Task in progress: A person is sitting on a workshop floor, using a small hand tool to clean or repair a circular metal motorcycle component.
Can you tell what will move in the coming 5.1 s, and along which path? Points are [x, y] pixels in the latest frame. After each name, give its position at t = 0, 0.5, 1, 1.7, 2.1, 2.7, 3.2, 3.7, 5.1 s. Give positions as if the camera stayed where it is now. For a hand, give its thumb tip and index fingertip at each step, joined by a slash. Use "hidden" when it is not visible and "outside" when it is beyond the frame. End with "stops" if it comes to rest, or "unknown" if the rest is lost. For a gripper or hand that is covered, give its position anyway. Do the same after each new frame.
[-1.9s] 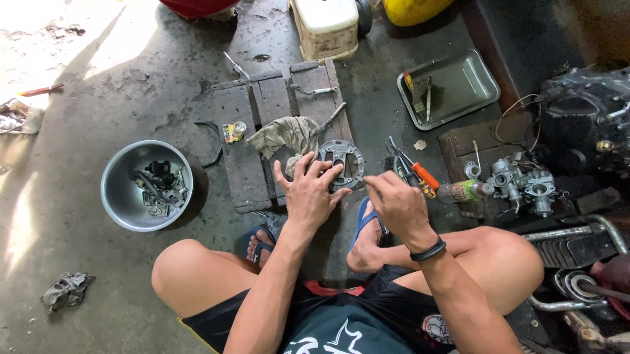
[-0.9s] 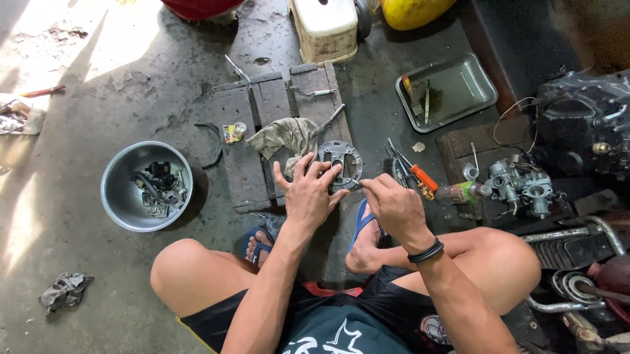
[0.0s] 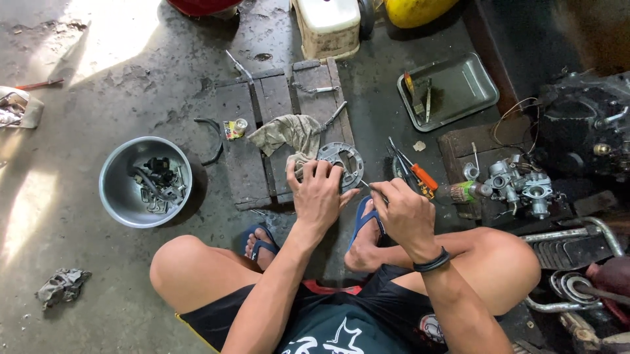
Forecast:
circular gray metal plate: [341, 164] [342, 164] [342, 165] [342, 163] [341, 164] [342, 162] [339, 163] [352, 168] [334, 145]
thin metal pick tool: [368, 185] [367, 182] [366, 185] [365, 183] [365, 184] [365, 181] [362, 186] [388, 172] [377, 152]
left hand: [354, 191]/[339, 173] [354, 192]/[341, 172] [355, 191]/[342, 172] [355, 191]/[342, 172] [354, 190]/[342, 171] [353, 189]/[342, 170] [351, 190]/[340, 169] [379, 203]/[342, 179] [346, 158]/[339, 150]
right hand: [376, 193]/[375, 187] [374, 190]/[373, 185] [373, 190]/[370, 186] [372, 189]/[370, 186] [373, 189]/[373, 185] [372, 187]/[371, 184] [370, 190]/[369, 187] [369, 189]/[367, 168] [358, 154]/[364, 133]

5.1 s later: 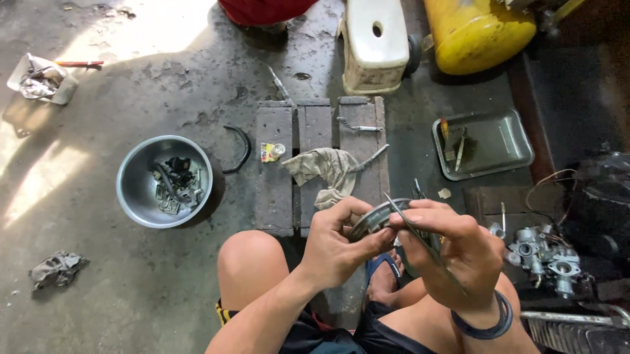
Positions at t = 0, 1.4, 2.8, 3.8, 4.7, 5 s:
circular gray metal plate: [378, 218] [373, 223] [371, 227] [363, 237] stops
thin metal pick tool: [425, 244] [448, 239] [445, 241] [440, 252] stops
left hand: [388, 238]/[381, 223] [386, 241]/[381, 218] [385, 244]/[377, 225] [375, 253]/[371, 238] stops
right hand: [402, 237]/[417, 220] [429, 217]/[418, 226] [429, 208]/[415, 245] [399, 240]/[403, 238] [394, 243]/[398, 240] [396, 239]/[400, 239]

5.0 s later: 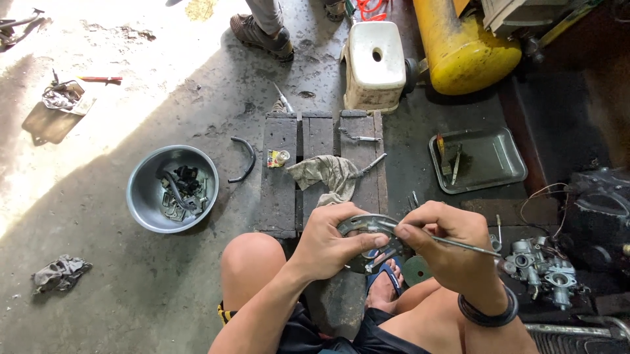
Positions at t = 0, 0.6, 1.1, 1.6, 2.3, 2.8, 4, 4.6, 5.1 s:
circular gray metal plate: [369, 228] [368, 228] [369, 229] [371, 230] [374, 234] [373, 237] [376, 227] [365, 223] [367, 215]
thin metal pick tool: [440, 239] [438, 241] [439, 241] [446, 239] [449, 245] [452, 244] [480, 239] [466, 252] [453, 258]
left hand: [381, 243]/[376, 232] [380, 243]/[376, 231] [380, 244]/[378, 232] [384, 249]/[381, 231] [386, 254]/[383, 236] [384, 257]/[382, 239] [371, 235]/[370, 217] [357, 221]/[356, 200] [360, 222]/[354, 202]
right hand: [401, 231]/[404, 232] [398, 236]/[402, 232] [399, 234]/[404, 234] [410, 236]/[411, 237] [409, 238]/[413, 243] [413, 239]/[413, 241] [450, 224]/[461, 218] [429, 233]/[449, 234] [416, 231]/[434, 238]

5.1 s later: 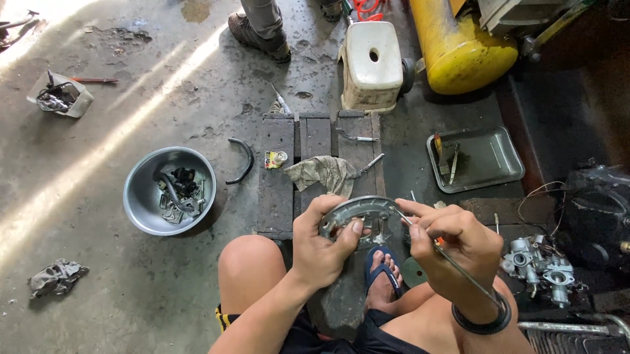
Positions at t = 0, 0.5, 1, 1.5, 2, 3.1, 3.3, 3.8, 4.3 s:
thin metal pick tool: [447, 258] [442, 257] [441, 255] [440, 253] [439, 250] [440, 254] stops
left hand: [357, 226]/[351, 206] [360, 229]/[349, 215] [363, 231]/[349, 215] [361, 231]/[346, 214] [359, 231]/[346, 216] [355, 228]/[342, 216] [355, 230]/[342, 217] [363, 237]/[347, 224] [362, 235]/[344, 223]
right hand: [411, 233]/[428, 238] [409, 227]/[424, 238] [410, 227]/[424, 237] [411, 224]/[428, 235] [406, 223]/[416, 233] [414, 224]/[425, 236] [407, 224]/[417, 238] [401, 226]/[407, 233] [406, 231]/[416, 238]

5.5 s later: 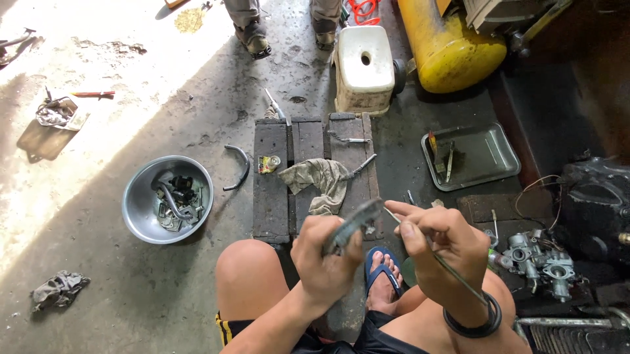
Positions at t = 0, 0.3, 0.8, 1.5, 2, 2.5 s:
thin metal pick tool: [436, 256] [432, 240] [424, 253] [424, 253] [419, 261] [422, 255]
left hand: [361, 233]/[343, 223] [346, 221]/[335, 205] [362, 230]/[353, 204] [369, 236]/[355, 217] [374, 237]/[356, 218] [377, 239]/[359, 219]
right hand: [405, 230]/[415, 233] [400, 220]/[408, 208] [390, 234]/[398, 234] [388, 236]/[388, 237] [380, 237]/[384, 239] [386, 234]/[389, 236]

